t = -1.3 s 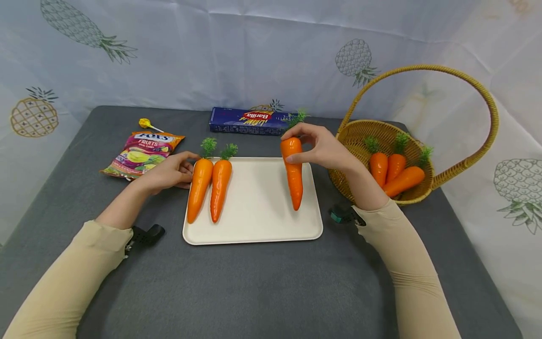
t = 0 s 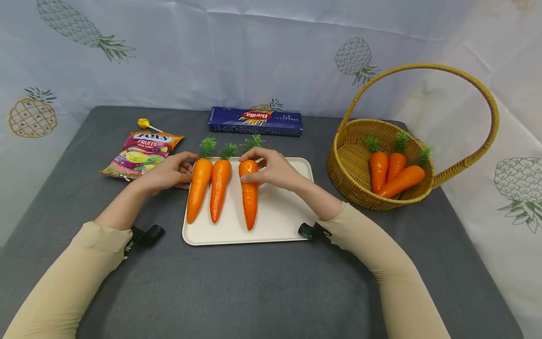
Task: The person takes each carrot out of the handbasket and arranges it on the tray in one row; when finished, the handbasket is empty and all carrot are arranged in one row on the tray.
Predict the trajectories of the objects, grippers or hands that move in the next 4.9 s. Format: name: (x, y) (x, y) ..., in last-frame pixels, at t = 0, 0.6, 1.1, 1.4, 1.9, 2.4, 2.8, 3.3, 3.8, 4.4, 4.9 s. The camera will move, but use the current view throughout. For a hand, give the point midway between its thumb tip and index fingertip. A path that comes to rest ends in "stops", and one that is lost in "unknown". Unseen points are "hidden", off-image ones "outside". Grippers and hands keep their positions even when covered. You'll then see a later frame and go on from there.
orange toy carrot with green leaves: (250, 192) (242, 192) (241, 191) stops
right hand: (239, 170) (234, 170) (234, 168) (234, 167) (235, 168) (235, 167) (236, 166) (240, 160) (251, 148) (266, 130) (289, 111)

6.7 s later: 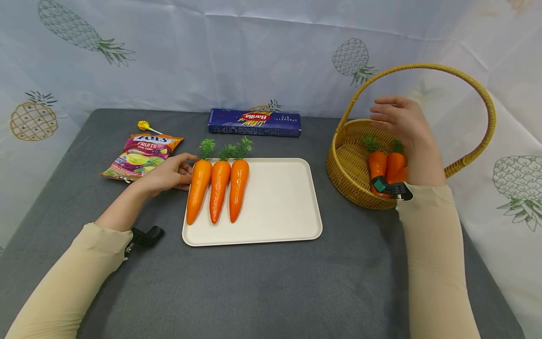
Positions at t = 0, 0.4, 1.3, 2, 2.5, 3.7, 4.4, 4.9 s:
orange toy carrot with green leaves: (377, 170) (377, 170) (377, 170) (374, 174) (371, 173) (370, 170) (378, 147) (365, 146)
right hand: (378, 99) (382, 108) (377, 136) (371, 149) (364, 154) (364, 151) (380, 120) (368, 116)

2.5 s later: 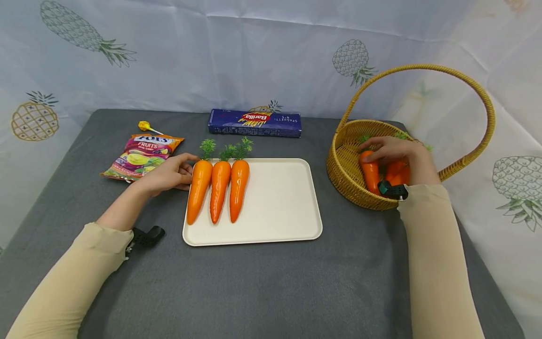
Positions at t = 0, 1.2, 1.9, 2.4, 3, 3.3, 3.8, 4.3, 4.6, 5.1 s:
orange toy carrot with green leaves: (371, 173) (370, 171) (378, 147) (365, 146) (337, 154) (319, 158) (299, 164) (287, 169) (279, 171) (265, 180)
right hand: (364, 154) (364, 152) (380, 120) (368, 117) (338, 123) (318, 128) (298, 135) (285, 140) (277, 143) (261, 153)

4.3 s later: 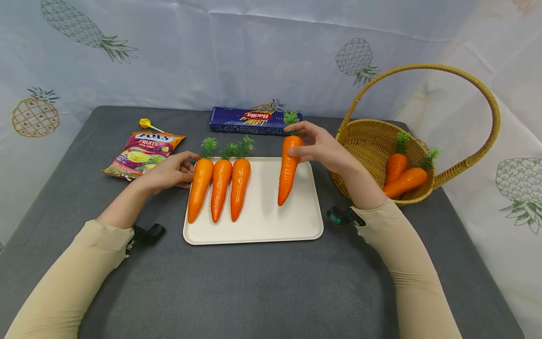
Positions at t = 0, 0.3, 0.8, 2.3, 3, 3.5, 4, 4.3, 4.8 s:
orange toy carrot with green leaves: (289, 169) (281, 171) (266, 179) (258, 189) stops
right hand: (287, 139) (279, 142) (263, 152) (253, 164) (253, 164) (253, 163) (257, 161) (261, 157) (272, 145)

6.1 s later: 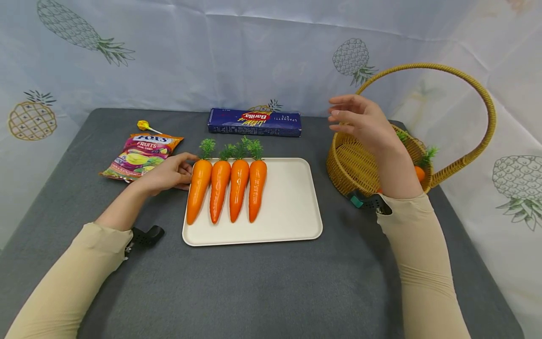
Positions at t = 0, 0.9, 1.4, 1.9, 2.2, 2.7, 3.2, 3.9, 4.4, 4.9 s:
orange toy carrot with green leaves: (392, 168) (392, 168) (392, 168) (392, 168) (392, 168) (392, 168) (386, 169) (385, 169) (383, 167) (381, 155)
right hand: (333, 106) (388, 96) (399, 110) (404, 125) (402, 128) (394, 137) (383, 149) (377, 151) (378, 152) (381, 133)

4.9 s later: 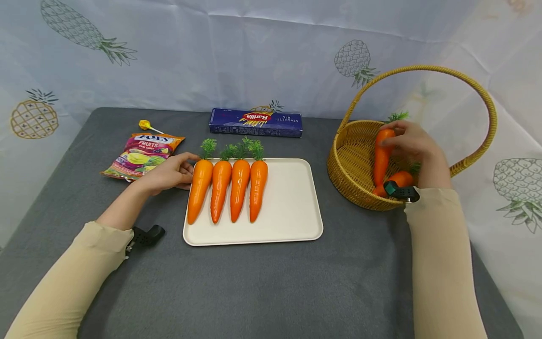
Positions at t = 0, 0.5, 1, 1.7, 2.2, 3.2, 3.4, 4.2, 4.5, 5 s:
orange toy carrot with green leaves: (382, 156) (379, 132) (357, 135) (322, 154) (307, 163) (282, 184) (281, 185) (276, 190) stops
right hand: (382, 134) (387, 108) (365, 108) (324, 127) (307, 137) (278, 161) (276, 162) (269, 168) stops

